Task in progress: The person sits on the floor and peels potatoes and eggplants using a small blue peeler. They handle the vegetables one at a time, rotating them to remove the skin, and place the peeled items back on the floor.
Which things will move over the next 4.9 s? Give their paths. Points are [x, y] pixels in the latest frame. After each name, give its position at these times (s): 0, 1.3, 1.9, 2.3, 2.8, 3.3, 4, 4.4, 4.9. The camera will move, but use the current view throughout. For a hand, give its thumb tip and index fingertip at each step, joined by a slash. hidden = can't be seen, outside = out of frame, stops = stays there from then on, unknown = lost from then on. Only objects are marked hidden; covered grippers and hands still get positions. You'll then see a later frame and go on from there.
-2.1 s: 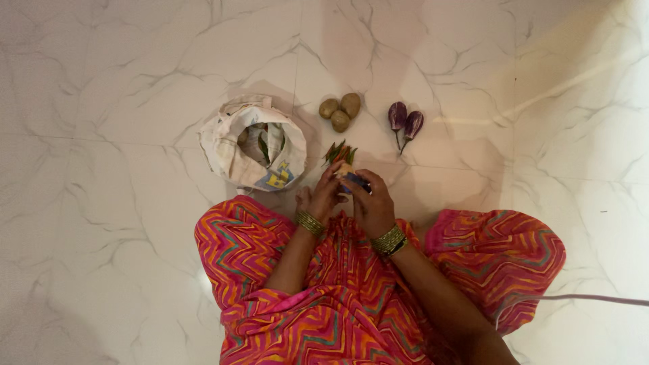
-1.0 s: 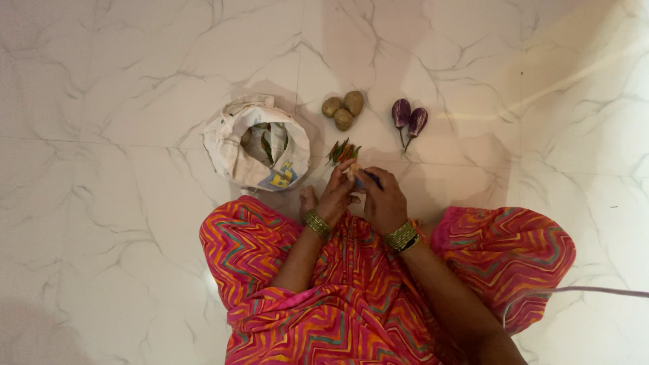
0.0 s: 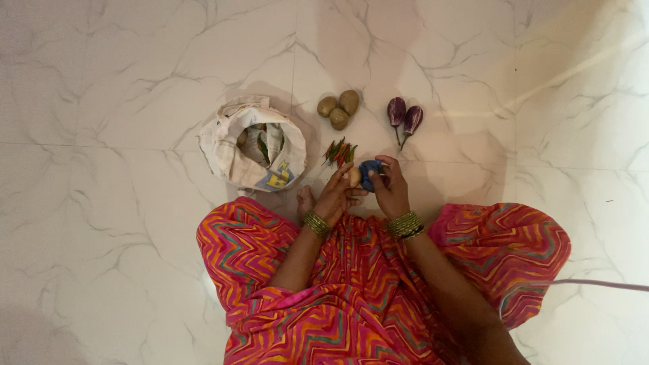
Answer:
small blue peeler: [369, 174] [364, 177] [355, 177] [364, 173] [366, 172] [366, 173] [366, 175] [372, 170] [365, 174]
left hand: [346, 175]/[352, 164] [337, 171]/[352, 167] [336, 169]/[352, 165] [347, 177]/[344, 163] [362, 190]/[354, 167] [361, 187]/[350, 166] [361, 185]/[346, 167] [364, 189]/[352, 168] [359, 184]/[345, 165]
right hand: [372, 172]/[376, 157] [361, 178]/[363, 168] [357, 185]/[358, 173] [366, 178]/[364, 166] [372, 176]/[367, 164] [372, 175]/[368, 164] [370, 174]/[369, 163] [378, 171]/[381, 154] [367, 176]/[363, 158]

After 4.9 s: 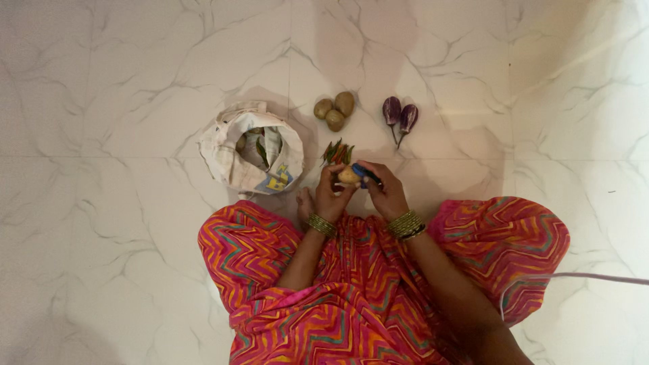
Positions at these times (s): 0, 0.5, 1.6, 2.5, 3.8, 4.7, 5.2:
small pale potato: [349, 175] [349, 177] [355, 179] [360, 184] [352, 175] [360, 180] [358, 179]
left hand: [358, 184]/[343, 166] [358, 183]/[345, 167] [351, 178]/[358, 172] [347, 180]/[363, 171] [336, 174]/[356, 172] [360, 195]/[358, 165] [357, 193]/[357, 163]
right hand: [364, 176]/[359, 158] [367, 175]/[361, 162] [368, 175]/[362, 163] [374, 182]/[366, 166] [381, 171]/[372, 158] [376, 178]/[367, 167] [374, 181]/[367, 171]

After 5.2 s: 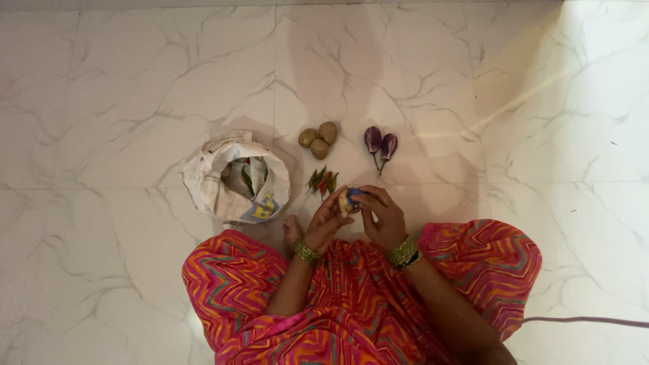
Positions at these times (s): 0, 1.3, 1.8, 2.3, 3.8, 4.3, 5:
small blue peeler: [355, 197] [344, 207] [348, 200] [351, 198] [347, 201] [341, 207] [339, 211]
small pale potato: [346, 202] [334, 199] [338, 203] [342, 196] [337, 203] stops
left hand: [345, 216]/[344, 187] [320, 196]/[336, 195] [327, 197]/[341, 192] [340, 201]/[343, 190] [324, 196]/[342, 190] [321, 195]/[334, 188] [319, 197]/[335, 191]
right hand: [362, 203]/[355, 194] [352, 219]/[341, 210] [354, 209]/[347, 200] [357, 208]/[349, 200] [353, 211]/[343, 203] [347, 217]/[337, 211] [346, 222]/[334, 216]

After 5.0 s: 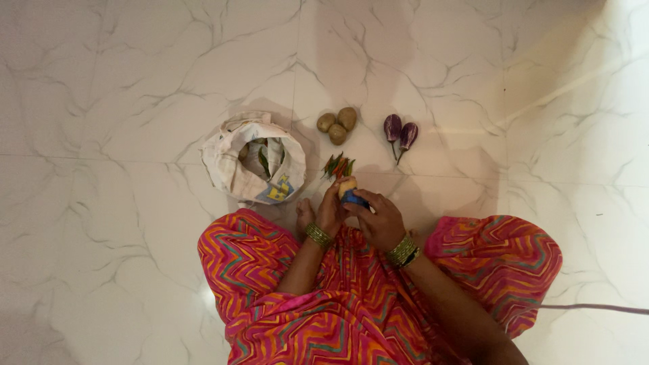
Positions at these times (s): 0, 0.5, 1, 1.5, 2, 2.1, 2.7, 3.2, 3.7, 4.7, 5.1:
small blue peeler: [354, 199] [366, 189] [363, 189] [350, 204] [358, 195] [364, 186] [371, 181] [370, 183] [369, 187] [360, 191] [361, 187]
small pale potato: [347, 188] [353, 193] [352, 191] [355, 188] [351, 186] [350, 191] [335, 116] [331, 108] stops
small tan potato: [243, 152] [243, 152] [243, 152] [243, 152] [243, 152] [243, 152] [243, 152] hidden hidden hidden [280, 162]
left hand: [333, 183]/[350, 178] [343, 186]/[355, 181] [343, 185]/[353, 181] [341, 184]/[354, 177] [338, 184]/[353, 179] [339, 184]/[353, 179] [338, 119]/[330, 106] [332, 113]/[323, 103] [326, 137]/[319, 117] [251, 159]/[236, 147] [291, 171]/[274, 152]
right hand: [360, 210]/[348, 203] [370, 193]/[366, 181] [370, 200]/[360, 191] [357, 218]/[345, 211] [365, 206]/[353, 199] [370, 196]/[362, 187] [379, 187]/[372, 178] [379, 190]/[372, 181] [376, 194]/[369, 185] [369, 196]/[361, 189] [370, 193]/[363, 185]

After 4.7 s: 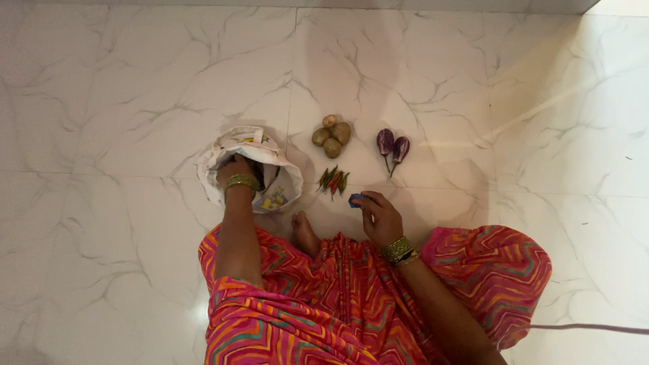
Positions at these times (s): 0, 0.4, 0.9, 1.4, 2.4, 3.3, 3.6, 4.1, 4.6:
small tan potato: hidden [280, 171] [354, 199] [356, 206] [352, 203] [348, 195] [354, 194] stops
left hand: [249, 169]/[235, 157] [289, 181]/[273, 162] [356, 210]/[349, 190] [344, 201]/[353, 192] [341, 196]/[345, 189] [354, 208]/[342, 184] [356, 207]/[345, 182] [354, 202]/[341, 180] [354, 201]/[342, 179]
right hand: [365, 206]/[357, 199] [366, 203]/[359, 195] [369, 202]/[362, 191] [370, 205]/[361, 193] [366, 204]/[358, 192] [362, 206]/[354, 196] [367, 200]/[362, 188] stops

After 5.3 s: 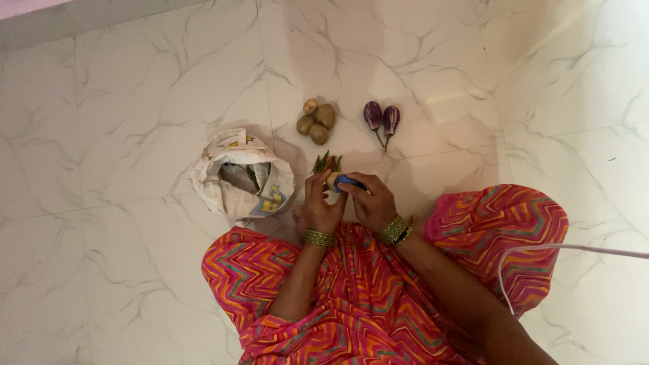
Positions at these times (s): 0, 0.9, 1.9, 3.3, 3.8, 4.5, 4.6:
small tan potato: [335, 181] [332, 182] [330, 185] [333, 186] [339, 190] [346, 194] [344, 195]
left hand: [346, 190]/[328, 168] [345, 192]/[327, 172] [343, 189]/[322, 176] [346, 192]/[326, 179] [351, 195]/[330, 180] [356, 202]/[339, 185] [355, 202]/[340, 184]

